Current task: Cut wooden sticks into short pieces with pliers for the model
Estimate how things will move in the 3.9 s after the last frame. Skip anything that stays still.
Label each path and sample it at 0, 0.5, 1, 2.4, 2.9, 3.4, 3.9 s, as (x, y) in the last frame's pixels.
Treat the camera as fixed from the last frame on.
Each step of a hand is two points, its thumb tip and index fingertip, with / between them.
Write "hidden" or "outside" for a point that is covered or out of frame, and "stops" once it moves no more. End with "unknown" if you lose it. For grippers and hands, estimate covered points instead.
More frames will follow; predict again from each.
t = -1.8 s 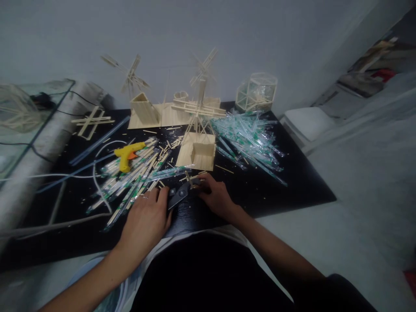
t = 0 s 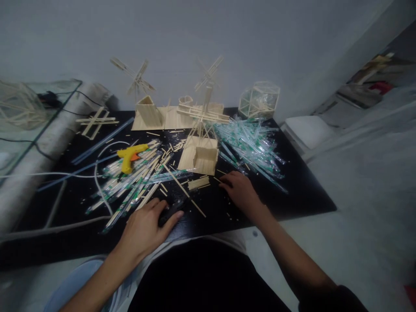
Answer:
black cutting pliers: (170, 206) (182, 208) (176, 206) (191, 179) (196, 181) (196, 183) (197, 184)
thin wooden stick: (187, 194) (198, 201) (207, 205) (197, 192) hidden hidden hidden
left hand: (179, 211)/(166, 216) (188, 215)/(176, 222) (179, 208)/(163, 220) (194, 187)/(192, 189) (194, 189)/(195, 185) (194, 191)/(195, 188) (195, 191)/(195, 190)
right hand: (221, 184)/(219, 181) (194, 202)/(193, 205) (201, 193)/(202, 195) (199, 189)/(199, 185) (196, 190)/(192, 190) (196, 193)/(195, 193) (197, 193)/(196, 193)

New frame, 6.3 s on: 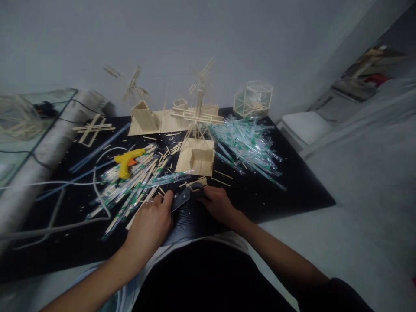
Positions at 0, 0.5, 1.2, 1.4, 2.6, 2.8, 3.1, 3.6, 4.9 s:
black cutting pliers: (182, 198) (176, 195) (172, 207) (171, 209) (163, 190) (161, 189) (162, 189) (162, 190) hidden
thin wooden stick: (190, 188) (187, 187) (186, 198) (186, 197) (200, 175) hidden hidden hidden (191, 187)
left hand: (162, 207)/(167, 202) (159, 207)/(163, 199) (176, 209)/(169, 222) (177, 209)/(170, 222) (164, 199)/(166, 214) stops
right hand: (197, 197)/(200, 202) (195, 198)/(194, 199) (195, 206)/(192, 207) (193, 208)/(190, 210) (203, 183)/(196, 174) (205, 175)/(196, 169) (204, 172)/(199, 173) (204, 174)/(200, 174) (199, 192)/(189, 194)

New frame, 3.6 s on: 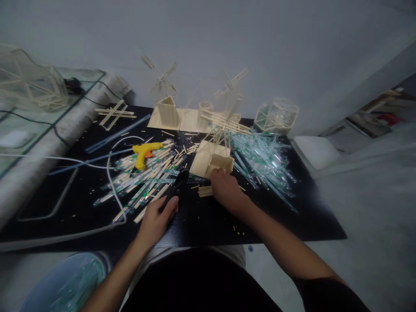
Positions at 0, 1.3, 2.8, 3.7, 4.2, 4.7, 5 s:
black cutting pliers: (176, 188) hidden (211, 222) (210, 223) (210, 225) (212, 225) (208, 220)
right hand: (218, 180)/(213, 178) (211, 197)/(201, 197) (209, 210)/(198, 223) (208, 210)/(197, 222) (207, 211)/(197, 223) (209, 214)/(202, 223) (205, 209)/(198, 218)

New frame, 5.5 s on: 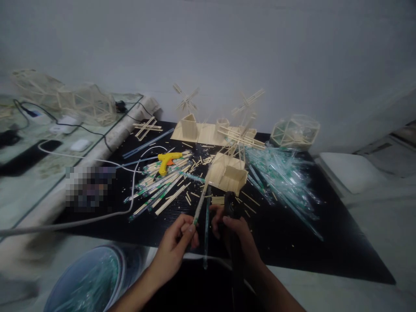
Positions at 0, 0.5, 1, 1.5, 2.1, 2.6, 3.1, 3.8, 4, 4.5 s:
black cutting pliers: (231, 225) (259, 228) (276, 231) (270, 231) (260, 232) (237, 233) (195, 217) (190, 208) (188, 207) (189, 210)
long wooden chopstick: (202, 200) (223, 229) (246, 230) (238, 230) (237, 209) (229, 210) (261, 209) (250, 229) (248, 231) (229, 226)
clear and green chopstick wrapper: (202, 200) (223, 229) (246, 230) (238, 230) (237, 209) (229, 210) (261, 209) (247, 229) (245, 232) (239, 232)
empty clear and green wrapper: (207, 232) (207, 232) (210, 201) (208, 184) (205, 185) (205, 185) (205, 185) hidden hidden hidden
left hand: (195, 225)/(197, 232) (209, 243)/(207, 231) (194, 227)/(201, 224) (205, 198)/(203, 179) (228, 260)/(216, 207) (230, 271)/(237, 220) (201, 227)/(201, 229) (194, 217)/(193, 221) stops
right hand: (223, 218)/(216, 219) (252, 218)/(238, 209) (272, 219)/(258, 214) (262, 222)/(249, 217) (256, 219)/(246, 206) (237, 230)/(231, 206) (265, 209)/(285, 183) (259, 215)/(262, 232) (245, 214)/(271, 240) (235, 213)/(258, 238)

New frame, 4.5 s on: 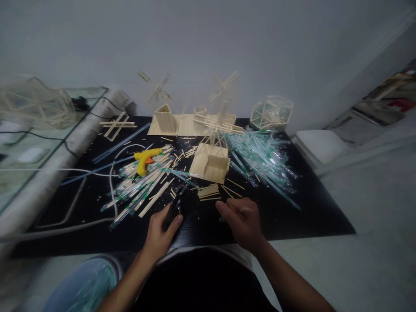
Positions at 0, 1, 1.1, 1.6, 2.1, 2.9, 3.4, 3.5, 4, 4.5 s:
black cutting pliers: (175, 207) (171, 205) (167, 205) (150, 198) (146, 197) stops
long wooden chopstick: (213, 216) (191, 214) (193, 213) (195, 199) stops
clear and green chopstick wrapper: (223, 219) (201, 215) (209, 215) (262, 157) hidden hidden hidden hidden hidden hidden
left hand: (180, 216)/(179, 219) (182, 214)/(180, 215) (180, 213)/(178, 214) (169, 204)/(168, 207) stops
right hand: (218, 202)/(242, 222) (200, 221)/(193, 217) (209, 220)/(201, 218) (269, 161)/(266, 163) (236, 223)/(236, 235) (260, 197)/(257, 194) (241, 223)/(233, 210) (246, 219)/(239, 206) (271, 212)/(268, 223) (269, 198)/(265, 196)

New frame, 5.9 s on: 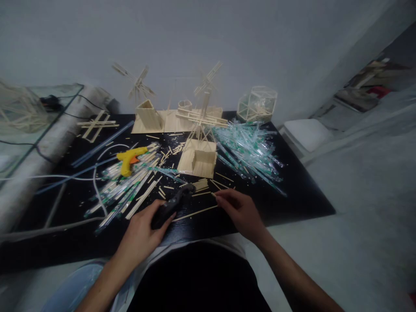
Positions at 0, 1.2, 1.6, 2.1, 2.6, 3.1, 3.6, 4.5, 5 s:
black cutting pliers: (172, 206) (191, 209) (190, 210) (187, 208) (178, 209) (173, 209) (166, 205) (153, 205) (124, 196)
long wooden chopstick: (202, 194) hidden hidden (195, 196) (190, 189) (188, 193) (186, 198) (196, 206) (184, 210)
left hand: (172, 215)/(169, 212) (188, 218)/(184, 215) (190, 218)/(183, 214) (187, 214)/(183, 217) (177, 213)/(174, 221) (171, 216)/(168, 230) (163, 214)/(164, 228) (171, 214)/(167, 216) (153, 200)/(151, 207)
right hand: (216, 199)/(213, 199) (210, 202)/(205, 205) (209, 202)/(203, 204) (206, 200)/(206, 208) (193, 198)/(191, 204) (186, 200)/(184, 207) (187, 197)/(187, 210) (224, 192)/(228, 198) (220, 194)/(220, 193)

